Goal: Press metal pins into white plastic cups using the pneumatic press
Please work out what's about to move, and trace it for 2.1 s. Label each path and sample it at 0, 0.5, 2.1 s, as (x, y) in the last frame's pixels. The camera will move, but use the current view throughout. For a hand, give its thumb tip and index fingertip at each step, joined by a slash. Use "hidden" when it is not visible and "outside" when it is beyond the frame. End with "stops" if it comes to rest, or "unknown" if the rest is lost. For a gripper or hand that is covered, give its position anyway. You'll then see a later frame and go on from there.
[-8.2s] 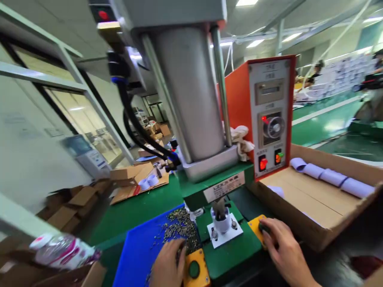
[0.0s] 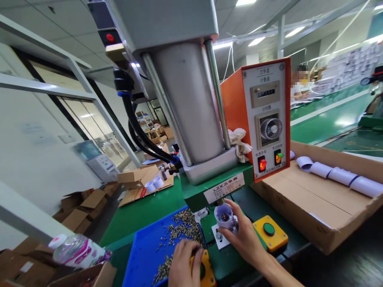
right hand: (224, 227)/(224, 202) (224, 227)/(223, 200) (270, 226)/(264, 222)

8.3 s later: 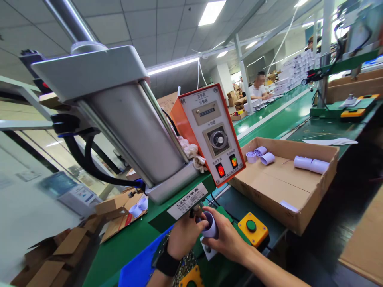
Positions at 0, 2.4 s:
left hand: (204, 223)/(206, 221) (190, 254)/(194, 257)
right hand: (209, 241)/(203, 210) (214, 255)/(212, 239)

